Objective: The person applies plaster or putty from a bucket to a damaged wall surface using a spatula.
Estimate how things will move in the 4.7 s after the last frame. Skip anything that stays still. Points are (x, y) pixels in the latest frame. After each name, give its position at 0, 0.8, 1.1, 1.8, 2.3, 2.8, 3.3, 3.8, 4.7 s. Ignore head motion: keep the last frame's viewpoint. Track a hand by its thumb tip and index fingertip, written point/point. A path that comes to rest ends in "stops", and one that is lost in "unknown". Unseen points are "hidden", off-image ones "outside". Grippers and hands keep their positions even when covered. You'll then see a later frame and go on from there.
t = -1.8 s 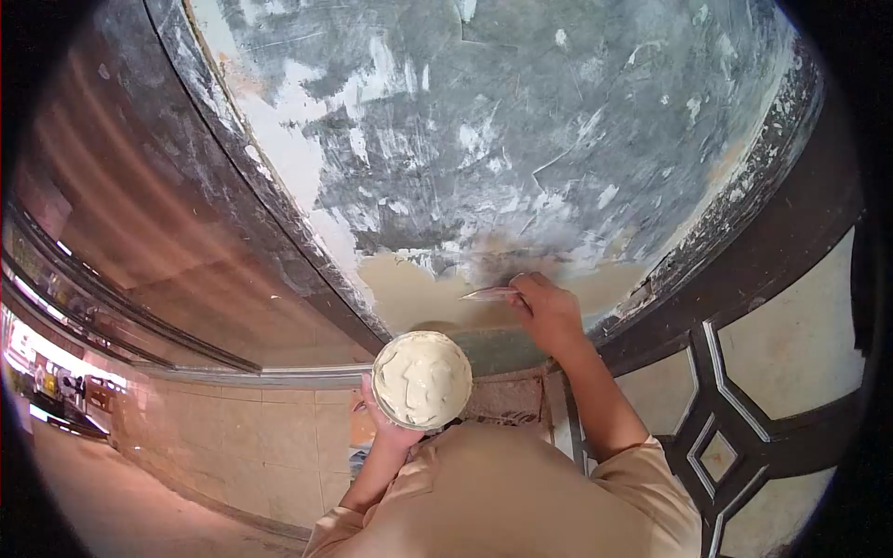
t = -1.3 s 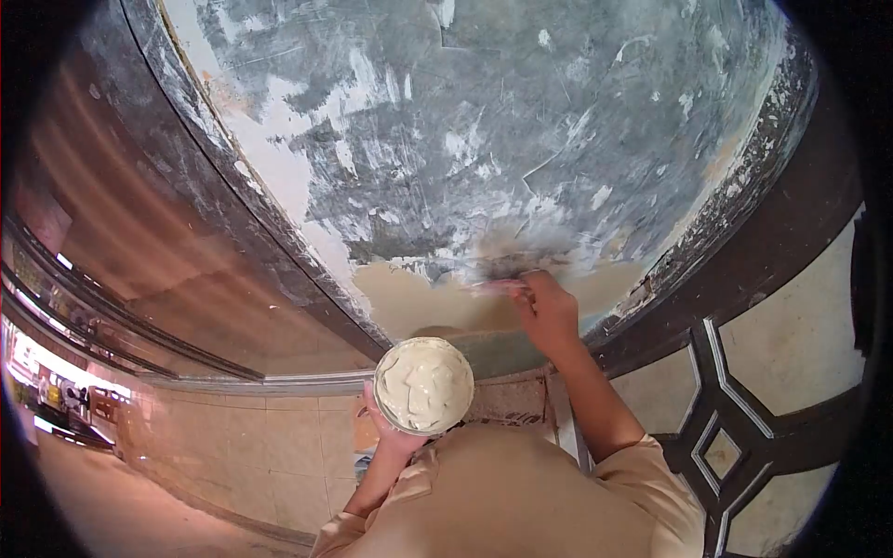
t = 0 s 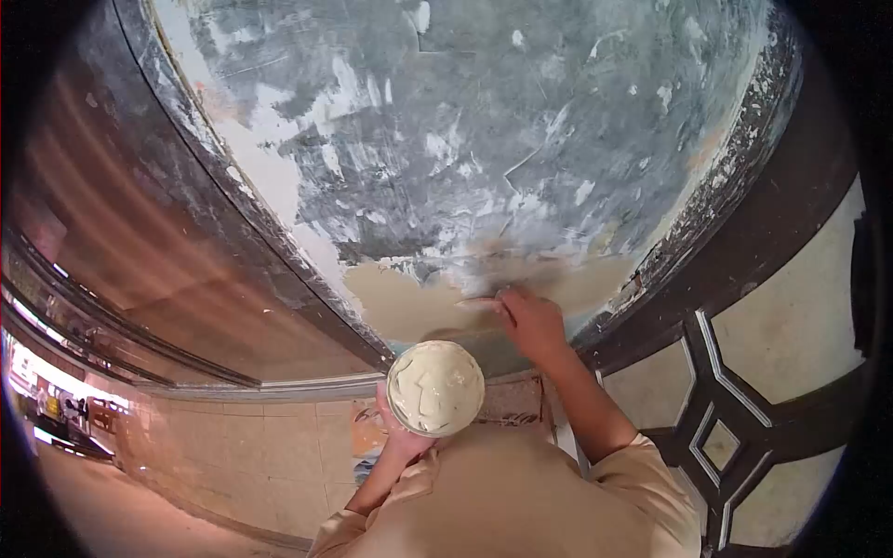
round tub of cream putty: (435, 388) (417, 392) (411, 389) (398, 381) (403, 380) (409, 381) (406, 381) (414, 388) (436, 404)
pink flat putty scraper: (483, 303) (429, 305) (460, 245) (463, 352) (468, 349) (472, 352) (482, 348) (491, 358) (483, 348)
left hand: (374, 381)/(423, 360) (359, 389)/(405, 362) unknown
right hand: (504, 310)/(508, 298) (463, 306)/(465, 301) (481, 270)/(488, 262) (474, 333)/(468, 324) (476, 331)/(470, 321) (481, 332)/(470, 323) (498, 341)/(500, 333) (515, 360)/(513, 342) (490, 350)/(487, 350)

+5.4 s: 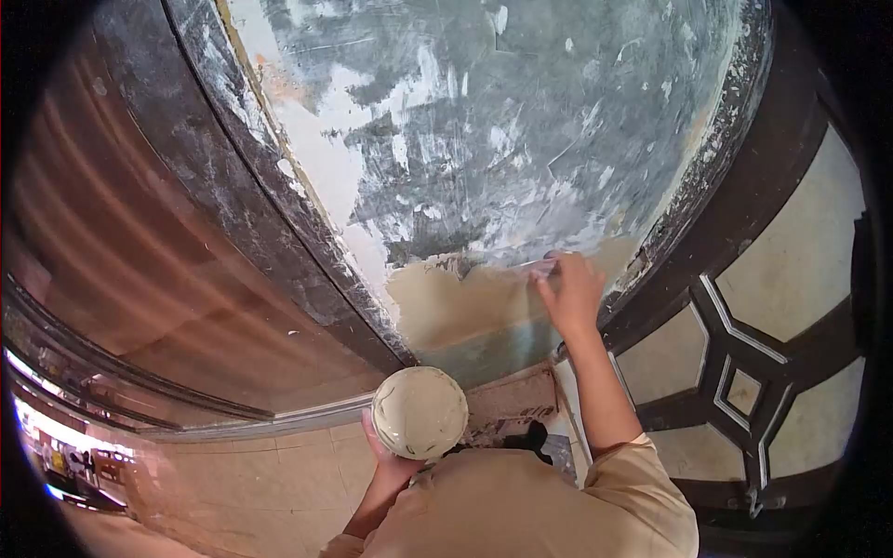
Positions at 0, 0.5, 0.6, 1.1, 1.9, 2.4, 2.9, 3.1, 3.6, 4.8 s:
round tub of cream putty: (420, 413) (420, 418) (427, 420) (464, 427) (502, 436) (475, 435) (455, 428) (443, 429) (446, 422) hidden
pink flat putty scraper: (534, 266) (543, 263) (527, 290) (534, 312) (511, 259) (493, 273) (463, 287) (456, 325) (457, 313) (503, 383)
left hand: (446, 439)/(387, 389) (391, 452)/(386, 397) (428, 444)/(396, 394) (407, 437)/(443, 401) (446, 454)/(479, 410) (417, 450)/(454, 409) (401, 435)/(440, 400) (389, 438)/(428, 402) (388, 428)/(432, 393) unknown
right hand: (541, 278)/(552, 258) (555, 270)/(570, 256) (534, 295)/(544, 281) (557, 307)/(553, 293) (544, 260)/(534, 250) (533, 283)/(516, 273) (501, 294)/(483, 282) (482, 327)/(470, 323) (482, 313)/(469, 307) (510, 362)/(494, 350)

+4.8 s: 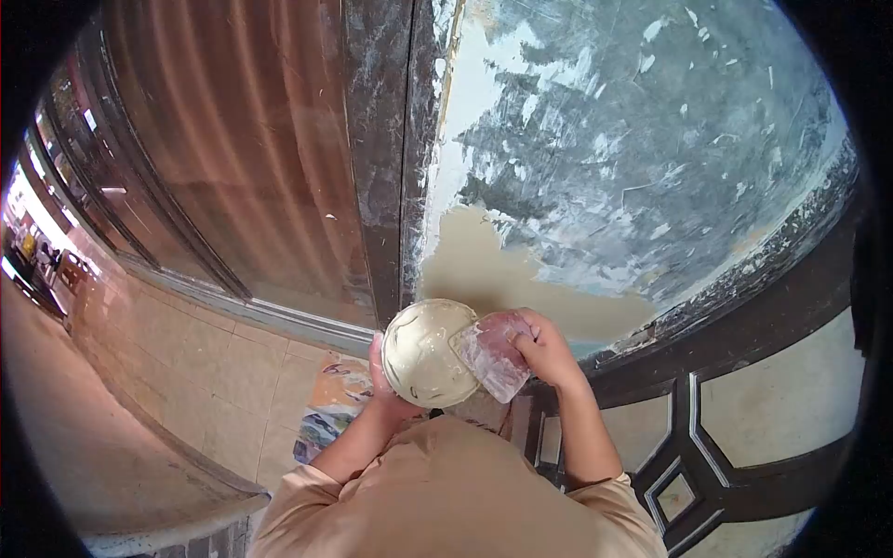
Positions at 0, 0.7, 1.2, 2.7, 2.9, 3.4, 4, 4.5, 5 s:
round tub of cream putty: hidden (439, 355) (442, 359) (459, 354) (464, 353) (479, 358) (515, 365) (543, 378) (515, 368)
pink flat putty scraper: (494, 353) (510, 353) (544, 310) (586, 265) (543, 290) (555, 278) (587, 354) (595, 361) (577, 360)
right hand: (510, 337)/(501, 321) (530, 343)/(530, 326) (559, 315)/(559, 308) (599, 279)/(596, 272) (561, 306)/(559, 294) (573, 297)/(571, 286) (599, 344)/(596, 326) (605, 353)/(603, 338) (594, 361)/(594, 351)

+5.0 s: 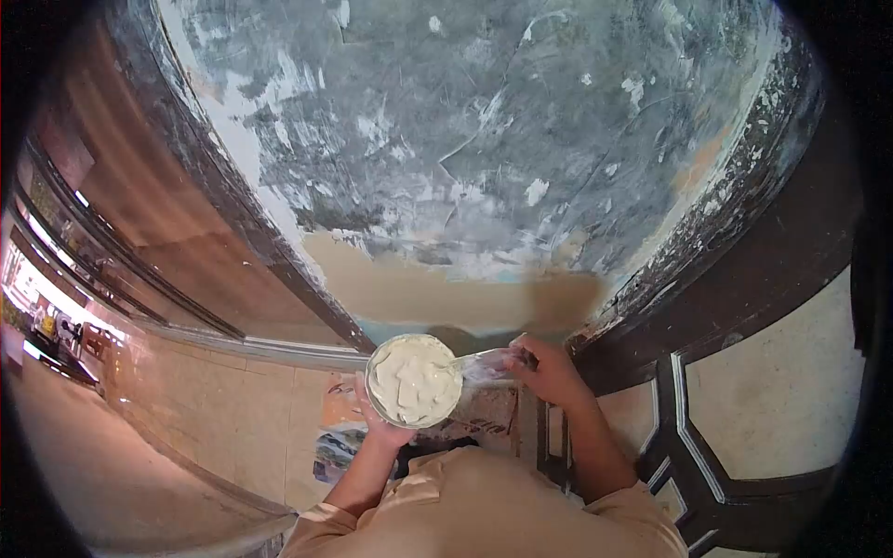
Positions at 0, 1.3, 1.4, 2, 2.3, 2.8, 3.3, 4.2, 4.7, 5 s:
round tub of cream putty: (413, 381) (340, 358) (338, 356) (350, 364) (358, 367) (357, 369) (354, 368) (389, 380) (409, 387) (402, 392)
pink flat putty scraper: (488, 364) (425, 304) (426, 317) (433, 298) (439, 324) (422, 320) (449, 307) (431, 290) (440, 259) (456, 344)
left hand: (357, 372)/(404, 348) (287, 339)/(334, 328) (287, 335)/(336, 324) (298, 360)/(331, 336) (304, 350)/(351, 337) stops
right hand: (510, 364)/(512, 352) (443, 300)/(433, 305) (443, 317)/(432, 321) (451, 300)/(440, 302) (455, 322)/(445, 328) (437, 322)/(431, 325) (459, 323)/(459, 315) (459, 311)/(450, 298) (468, 292)/(461, 272) (472, 350)/(470, 338)

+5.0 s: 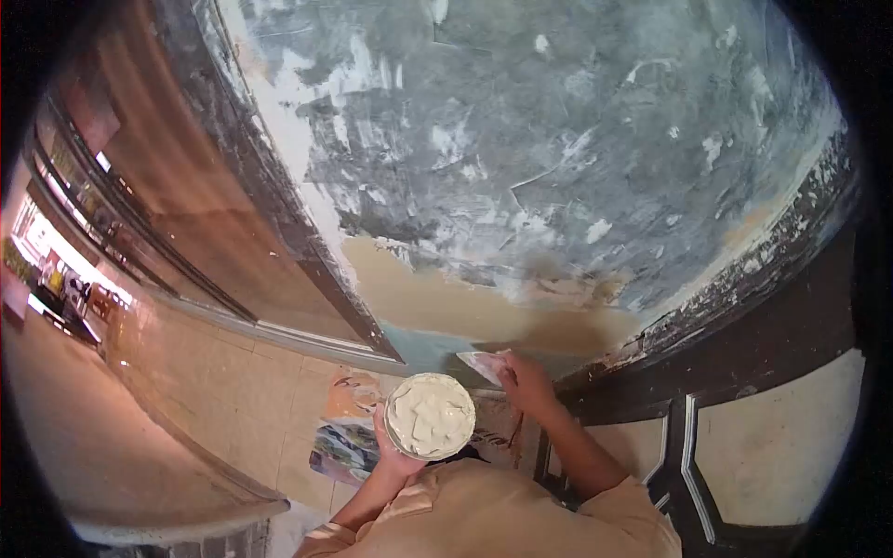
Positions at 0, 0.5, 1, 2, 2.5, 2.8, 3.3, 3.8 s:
round tub of cream putty: (427, 408) (416, 416) (364, 409) (331, 392) (319, 386) (316, 378) (321, 364) hidden
pink flat putty scraper: (484, 364) (467, 357) (406, 327) (368, 298) (383, 283) (342, 296) (350, 367) (359, 374)
right hand: (500, 372)/(499, 359) (485, 369)/(480, 357) (431, 343)/(414, 333) (391, 310)/(380, 298) (390, 302)/(383, 294) (349, 294)/(359, 283) (360, 355)/(359, 342) (369, 357)/(369, 347)

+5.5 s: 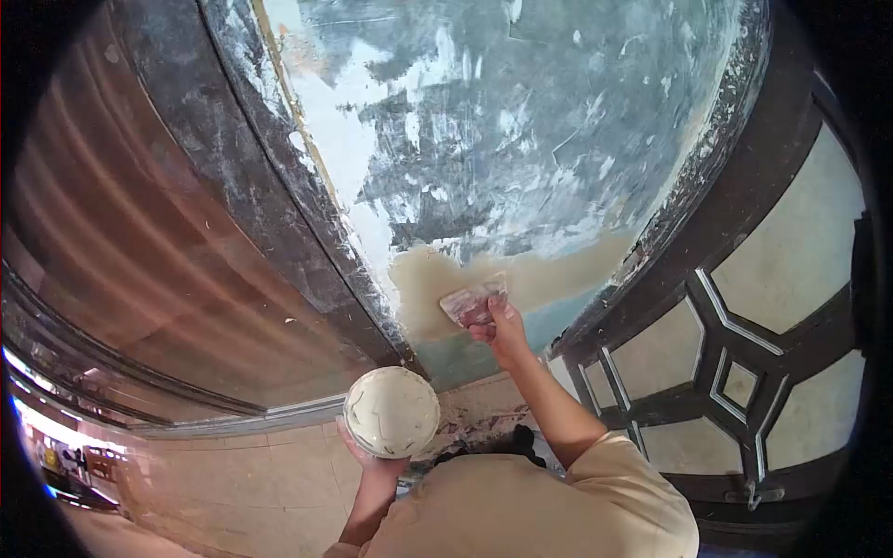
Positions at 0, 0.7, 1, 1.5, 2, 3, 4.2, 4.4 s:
round tub of cream putty: (392, 412) (402, 406) (402, 405) (404, 405) (407, 406) (450, 396) (475, 417) (468, 419)
pink flat putty scraper: (474, 301) (481, 307) (487, 323) (479, 324) (479, 327) (505, 309) (505, 327) (489, 307)
left hand: (373, 429)/(367, 391) (400, 424)/(368, 391) (387, 419)/(373, 388) (417, 426)/(369, 383) (429, 428)/(381, 385) (393, 403)/(428, 369) (436, 432)/(449, 391) (415, 432)/(446, 393)
right hand: (493, 299)/(482, 307) (505, 301)/(488, 310) (506, 320)/(493, 326) (497, 322)/(488, 331) (497, 321)/(486, 330) (522, 306)/(508, 308) (516, 325)/(506, 330) (510, 307)/(500, 311)

